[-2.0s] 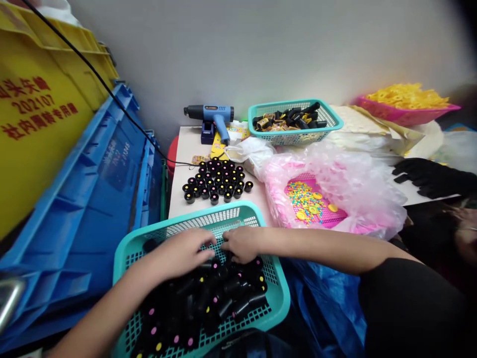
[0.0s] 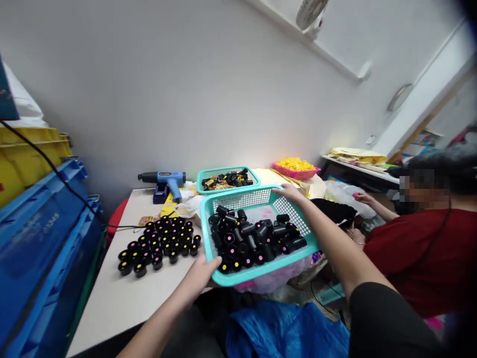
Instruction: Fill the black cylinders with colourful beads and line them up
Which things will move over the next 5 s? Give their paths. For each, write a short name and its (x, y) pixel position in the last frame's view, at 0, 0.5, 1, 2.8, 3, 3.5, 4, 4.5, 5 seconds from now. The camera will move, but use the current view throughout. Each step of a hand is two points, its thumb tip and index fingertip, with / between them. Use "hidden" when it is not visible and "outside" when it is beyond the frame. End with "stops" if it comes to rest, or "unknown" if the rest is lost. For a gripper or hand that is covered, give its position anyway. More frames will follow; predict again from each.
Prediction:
white plastic bag of colourful beads: (191, 204) (191, 204) (191, 200) (200, 202) (205, 203) (200, 205) (202, 202) (207, 209) (204, 206)
left hand: (227, 255)/(225, 257) (216, 245)/(210, 239) (192, 198)/(190, 199) (190, 185)/(193, 184) (194, 194)/(195, 187) (217, 223)/(219, 225) (222, 230)/(225, 232) (197, 188)/(196, 190) (195, 178)/(197, 180)
right hand: (273, 190)/(276, 191) (251, 189)/(249, 185) (184, 210)/(189, 207) (212, 227)/(206, 225) (214, 224)/(211, 218) (237, 247)/(232, 233) (227, 209)/(228, 207) (234, 190)/(232, 188) (229, 207)/(228, 205)

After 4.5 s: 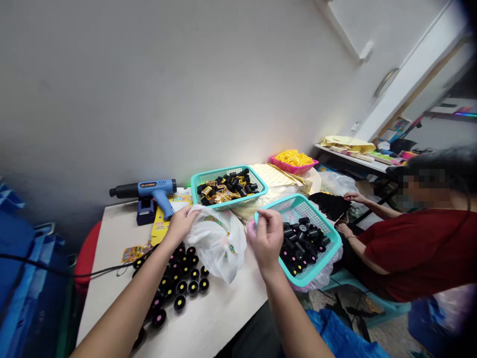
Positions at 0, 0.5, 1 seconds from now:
white plastic bag of colourful beads: (218, 240) (211, 233) (208, 228)
left hand: (199, 211)/(198, 213) (196, 199)/(199, 201) (178, 195)/(181, 192)
right hand: (255, 218)/(248, 212) (238, 225)/(236, 221) (225, 212)/(227, 207)

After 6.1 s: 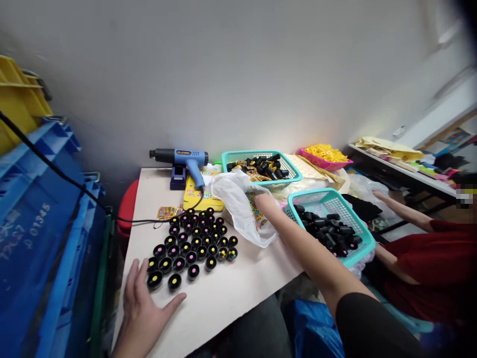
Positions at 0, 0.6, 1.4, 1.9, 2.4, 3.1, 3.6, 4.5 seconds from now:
small pink scoop: hidden (259, 196) (179, 277) (195, 244) (227, 220) (257, 198) (197, 244) hidden

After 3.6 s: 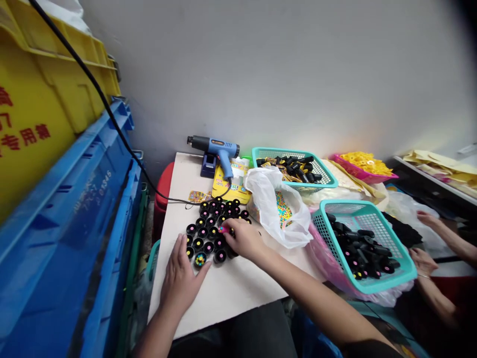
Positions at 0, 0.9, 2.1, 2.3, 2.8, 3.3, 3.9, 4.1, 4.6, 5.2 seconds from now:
small pink scoop: (224, 230) hidden (212, 230) (208, 229) (290, 198) (273, 204) (247, 212) (223, 218) (228, 207) (261, 203)
right hand: (226, 233)/(223, 230) (277, 202)/(278, 200) (216, 233)/(212, 231) (212, 231)/(209, 232) (287, 199)/(288, 199) (273, 200)/(274, 200) (247, 214)/(246, 213) (224, 221)/(222, 219) (238, 211)/(233, 207) (270, 198)/(271, 196)

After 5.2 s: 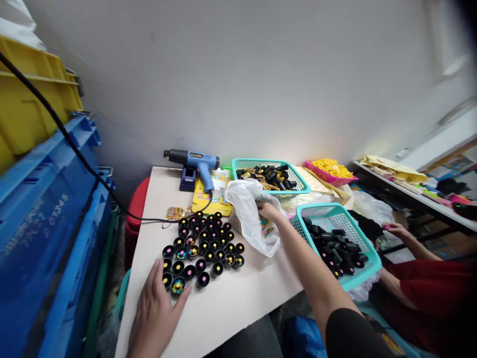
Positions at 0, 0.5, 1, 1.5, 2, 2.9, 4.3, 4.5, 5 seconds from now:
small pink scoop: (242, 216) (265, 210) (238, 217) (208, 224) (210, 230) (213, 242) hidden hidden (250, 219)
right hand: (252, 208)/(253, 206) (263, 211)/(263, 210) (207, 227)/(204, 227) (216, 222)/(212, 221) unknown

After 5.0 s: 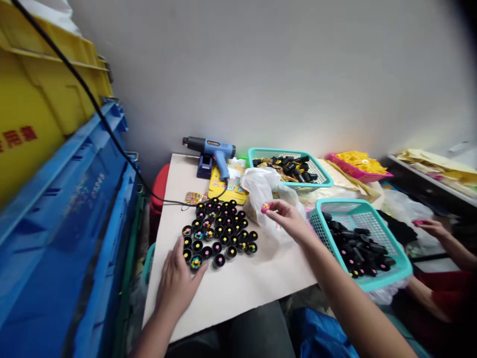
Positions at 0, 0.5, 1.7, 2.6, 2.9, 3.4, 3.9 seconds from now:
small pink scoop: (265, 208) (194, 238) hidden (204, 250) (237, 225) (280, 193) hidden
right hand: (262, 212)/(261, 209) (197, 240)/(195, 237) (268, 195)/(270, 192) (207, 253)/(199, 252) (193, 256)/(186, 258) (274, 201)/(273, 196) (269, 202)/(269, 201)

